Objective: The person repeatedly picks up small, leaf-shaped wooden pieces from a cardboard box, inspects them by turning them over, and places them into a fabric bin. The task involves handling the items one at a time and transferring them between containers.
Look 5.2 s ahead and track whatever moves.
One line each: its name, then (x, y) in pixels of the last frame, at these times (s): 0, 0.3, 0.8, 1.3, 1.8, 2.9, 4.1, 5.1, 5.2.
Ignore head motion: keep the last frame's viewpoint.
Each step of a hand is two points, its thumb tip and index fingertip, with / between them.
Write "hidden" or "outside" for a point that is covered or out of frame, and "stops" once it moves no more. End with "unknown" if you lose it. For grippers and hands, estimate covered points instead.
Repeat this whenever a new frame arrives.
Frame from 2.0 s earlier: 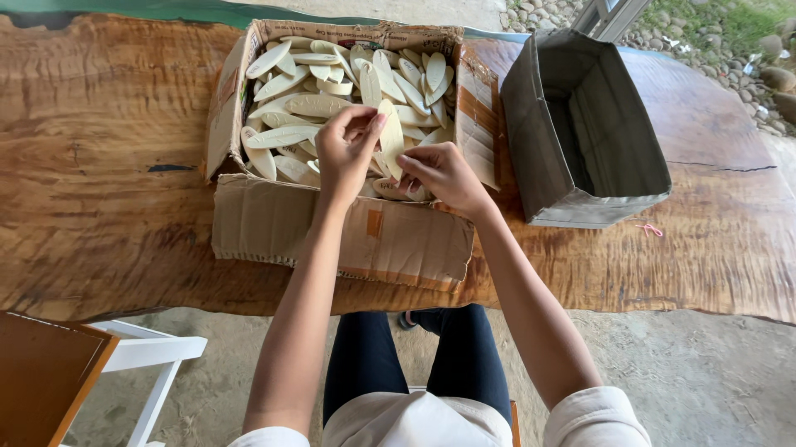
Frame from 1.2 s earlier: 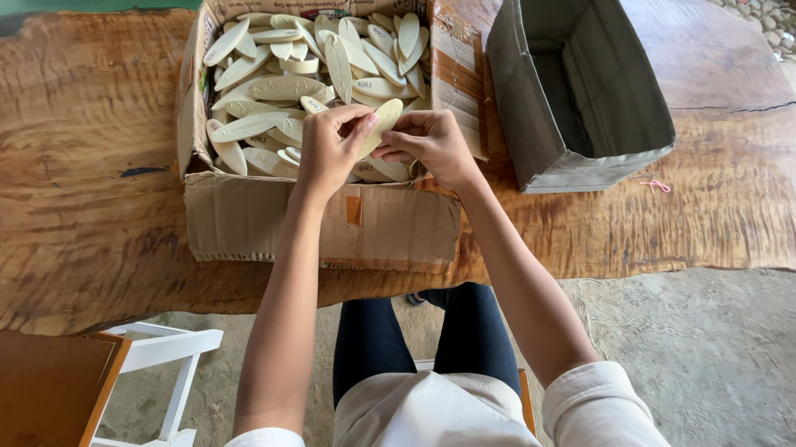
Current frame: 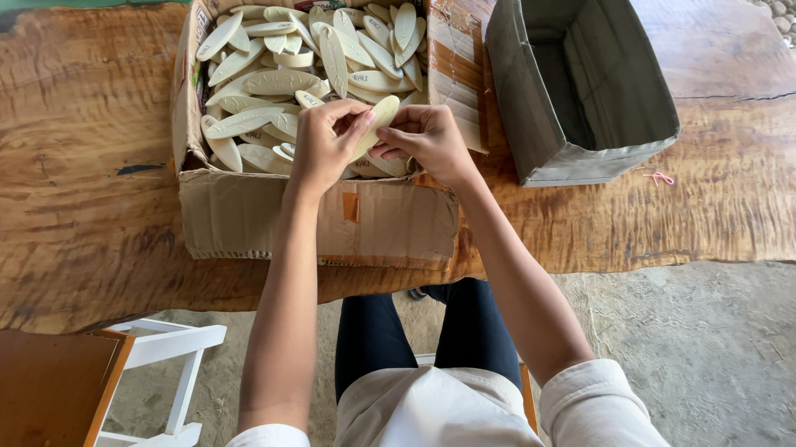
pale leaf-shaped wooden piece: (374, 125) (377, 126) (371, 126) (373, 124) (380, 105) (548, 74) hidden hidden hidden
pale leaf-shaped wooden piece: hidden hidden hidden hidden hidden hidden (380, 125) (376, 109) (377, 108)
left hand: (373, 108)/(382, 116) (376, 109)/(383, 119) (370, 108)/(374, 120) (366, 108)/(370, 116) (370, 111)/(367, 100) (371, 99)/(377, 96) (328, 90)/(334, 83) (371, 114)/(373, 84) (366, 112)/(371, 88)
right hand: (374, 129)/(378, 127) (370, 128)/(377, 128) (368, 140)/(372, 117) (364, 141)/(370, 119) (401, 133)/(389, 116) (536, 104)/(555, 86) (368, 128)/(372, 121) (390, 114)/(390, 93) (394, 113)/(392, 94)

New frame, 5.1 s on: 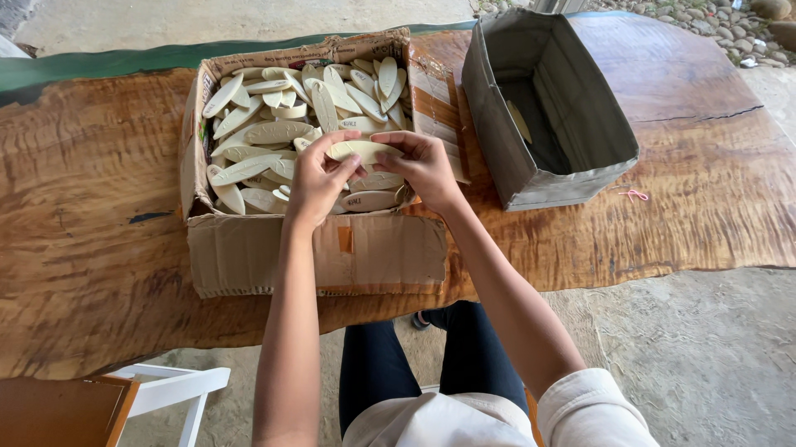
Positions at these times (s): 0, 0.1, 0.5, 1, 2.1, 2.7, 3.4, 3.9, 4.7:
pale leaf-shaped wooden piece: (363, 151) (364, 151) (364, 158) (361, 174) (364, 151) (366, 160) (364, 157) (363, 157) (358, 150)
left hand: (359, 157)/(359, 130) (354, 155)/(358, 134) (353, 150)/(366, 137) (353, 150)/(357, 148) (355, 147)/(357, 146) (357, 156)/(359, 159) (356, 154)/(357, 157) (355, 152)/(356, 156) (349, 150)/(351, 152)
right hand: (377, 155)/(376, 137) (380, 154)/(378, 137) (370, 150)/(370, 144) (363, 171)/(367, 168) (373, 152)/(373, 150) (371, 169)/(376, 159) (367, 175)/(369, 158) (366, 180)/(365, 157) (360, 191)/(355, 159)

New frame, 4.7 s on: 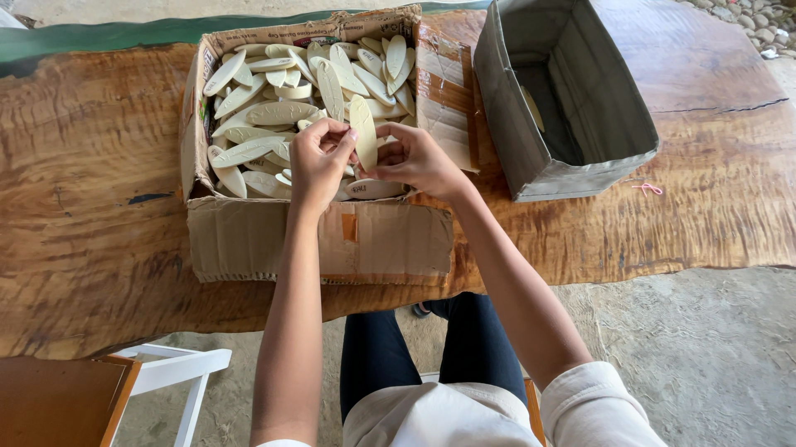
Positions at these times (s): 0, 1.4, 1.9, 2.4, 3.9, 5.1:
pale leaf-shaped wooden piece: (363, 134) (368, 139) (370, 142) (366, 146) (364, 144) (528, 106)
left hand: (354, 133)/(357, 135) (358, 136)/(358, 138) (360, 137)/(363, 136) (354, 138)/(358, 139) (362, 127)/(356, 132) (342, 112)/(341, 119)
right hand: (364, 176)/(360, 143) (369, 158)/(362, 154) (366, 156)/(361, 157) (368, 163)/(363, 162) (371, 158)/(366, 157) (522, 106)/(532, 113)

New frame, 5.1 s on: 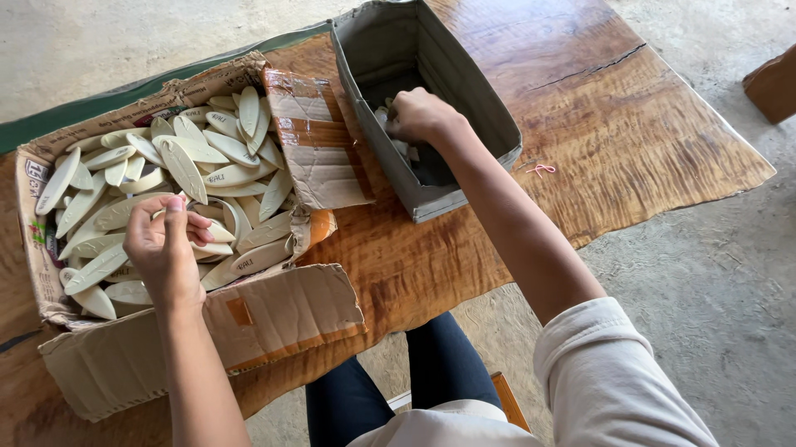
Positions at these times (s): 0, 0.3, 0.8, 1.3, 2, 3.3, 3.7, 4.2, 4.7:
pale leaf-shaped wooden piece: (236, 189) (236, 189) (236, 189) (231, 191) (218, 198) (217, 209) stops
left hand: (175, 199)/(180, 205) (166, 201)/(170, 209) (114, 229)/(126, 217) (129, 226)/(138, 218) (182, 213)/(192, 214) (178, 213)/(196, 216) (182, 217)/(196, 219) stops
right hand: (387, 124)/(403, 126) (353, 44)/(375, 74) (270, 218)/(257, 210) (235, 206)/(232, 205) (234, 202)/(240, 194) (211, 222)/(213, 223) (208, 225)/(213, 226) (208, 224)/(215, 226) (200, 221)/(212, 229)

